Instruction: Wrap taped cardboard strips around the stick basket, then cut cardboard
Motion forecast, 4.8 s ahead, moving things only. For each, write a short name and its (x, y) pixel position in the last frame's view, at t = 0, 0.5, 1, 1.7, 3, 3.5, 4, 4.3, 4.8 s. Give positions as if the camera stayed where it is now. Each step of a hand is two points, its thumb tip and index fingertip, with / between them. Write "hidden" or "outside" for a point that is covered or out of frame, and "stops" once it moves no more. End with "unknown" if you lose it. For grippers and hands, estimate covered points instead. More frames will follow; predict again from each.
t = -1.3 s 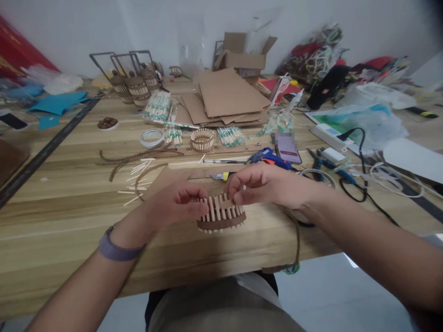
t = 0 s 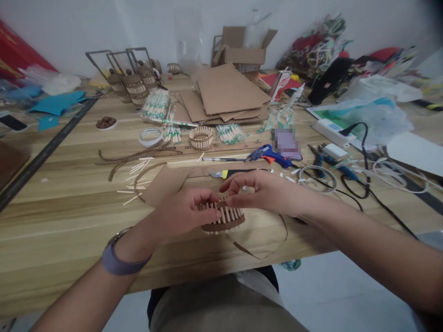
round stick basket with cardboard base: (221, 215) (221, 215) (216, 208) (202, 194) (210, 203) stops
taped cardboard strip: (281, 244) (278, 247) (285, 252) (260, 226) (272, 248) (263, 256) (264, 256) (264, 257) (262, 252)
left hand: (224, 213)/(224, 212) (228, 210)/(221, 211) (221, 204)/(213, 217) (211, 200)/(202, 217) (204, 216)/(205, 222) (213, 225)/(212, 214) (217, 219)/(215, 216) (218, 218)/(214, 221) (219, 220)/(218, 226)
right hand: (224, 202)/(230, 206) (224, 202)/(234, 206) (229, 203)/(230, 206) (235, 200)/(234, 194) (235, 205)/(230, 210) (231, 210)/(229, 215) (230, 211)/(228, 215) (229, 212)/(227, 216) (239, 212)/(238, 204)

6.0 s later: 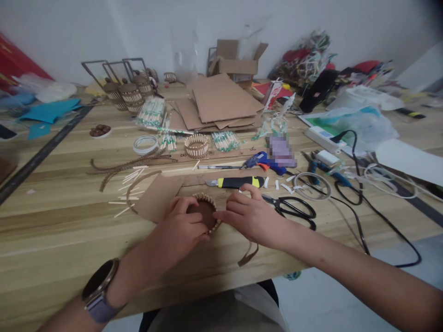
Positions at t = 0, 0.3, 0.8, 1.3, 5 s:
taped cardboard strip: (250, 255) (252, 258) (250, 257) (249, 276) hidden
left hand: (208, 231)/(206, 237) (206, 231)/(204, 236) (212, 233)/(213, 232) (209, 231)/(212, 233) (202, 223)/(204, 230)
right hand: (225, 215)/(217, 217) (224, 214)/(218, 217) (222, 214)/(226, 224) (221, 226)/(218, 228) (227, 205)/(223, 214)

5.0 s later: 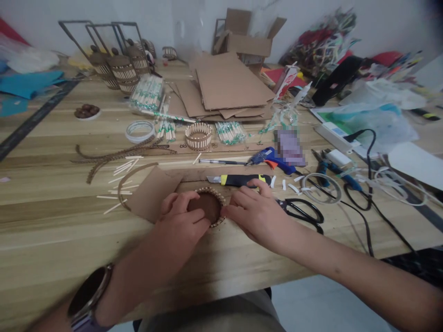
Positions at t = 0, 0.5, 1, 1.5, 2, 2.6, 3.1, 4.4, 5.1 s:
right hand: (232, 207)/(226, 215) (226, 230)/(219, 223) (237, 212)/(226, 212) (220, 220)/(218, 228) (235, 220)/(233, 200) (225, 206)/(222, 211) (219, 205)/(217, 208) (211, 222)/(217, 224) (212, 224)/(215, 223)

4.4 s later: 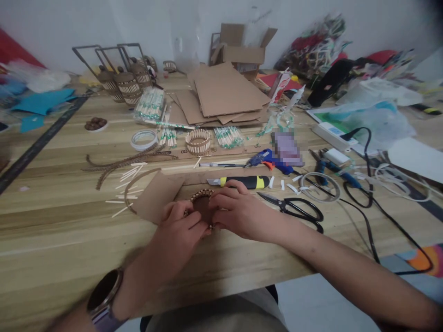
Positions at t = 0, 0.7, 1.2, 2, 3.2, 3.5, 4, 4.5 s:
round stick basket with cardboard base: (204, 209) (206, 209) (207, 209) (209, 209) (212, 214) (210, 214) (215, 216) (217, 215)
left hand: (208, 224)/(207, 229) (208, 230)/(208, 219) (202, 223)/(202, 229) (204, 227)/(209, 220) (214, 235)/(209, 185) (213, 231)/(205, 183) (208, 195)/(216, 199) unknown
right hand: (212, 222)/(217, 225) (213, 224)/(216, 223) (219, 216)/(222, 219) (219, 222)/(214, 216) (213, 236)/(212, 181) (217, 205)/(216, 187) (222, 196)/(226, 204) (219, 206)/(222, 201)

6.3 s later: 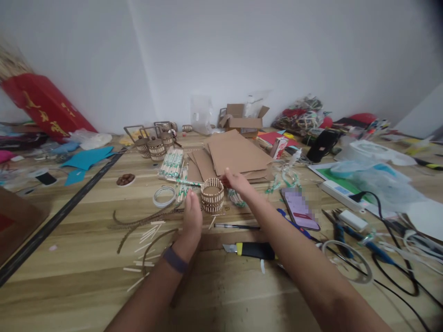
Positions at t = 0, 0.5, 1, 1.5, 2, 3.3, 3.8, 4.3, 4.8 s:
round stick basket with cardboard base: (213, 190) (211, 192) (206, 198) (205, 198) (207, 194) (209, 286) (194, 280) (169, 279) (166, 277)
round stick ring with cardboard band: (213, 205) (214, 208) (208, 213) (207, 210) (207, 209) hidden hidden hidden hidden
small rectangular cardboard piece: (175, 275) (175, 275) (175, 275) (175, 275) (175, 275) (172, 237) (151, 239) stops
right hand: (222, 169)/(218, 185) (228, 179)/(208, 184) (219, 190)/(212, 182) (216, 208)/(210, 188) (211, 215)/(218, 176) (217, 313)/(214, 254) (209, 311)/(204, 256) (188, 276)/(177, 251) (189, 239)/(169, 238)

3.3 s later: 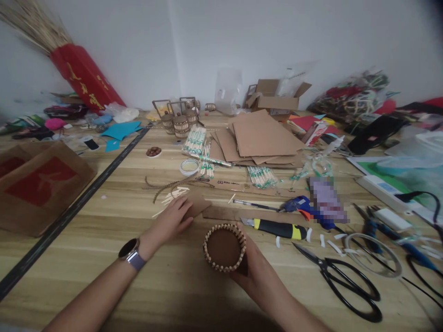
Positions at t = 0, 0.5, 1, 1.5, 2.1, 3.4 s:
round stick basket with cardboard base: (225, 247) (212, 241) (193, 234) (193, 232) stops
small rectangular cardboard piece: (196, 204) (180, 201) stops
right hand: (231, 268)/(233, 224) (224, 264)/(224, 223) (210, 234)/(201, 214) (215, 204)/(194, 203) (213, 200)/(191, 200) (206, 246)/(204, 240)

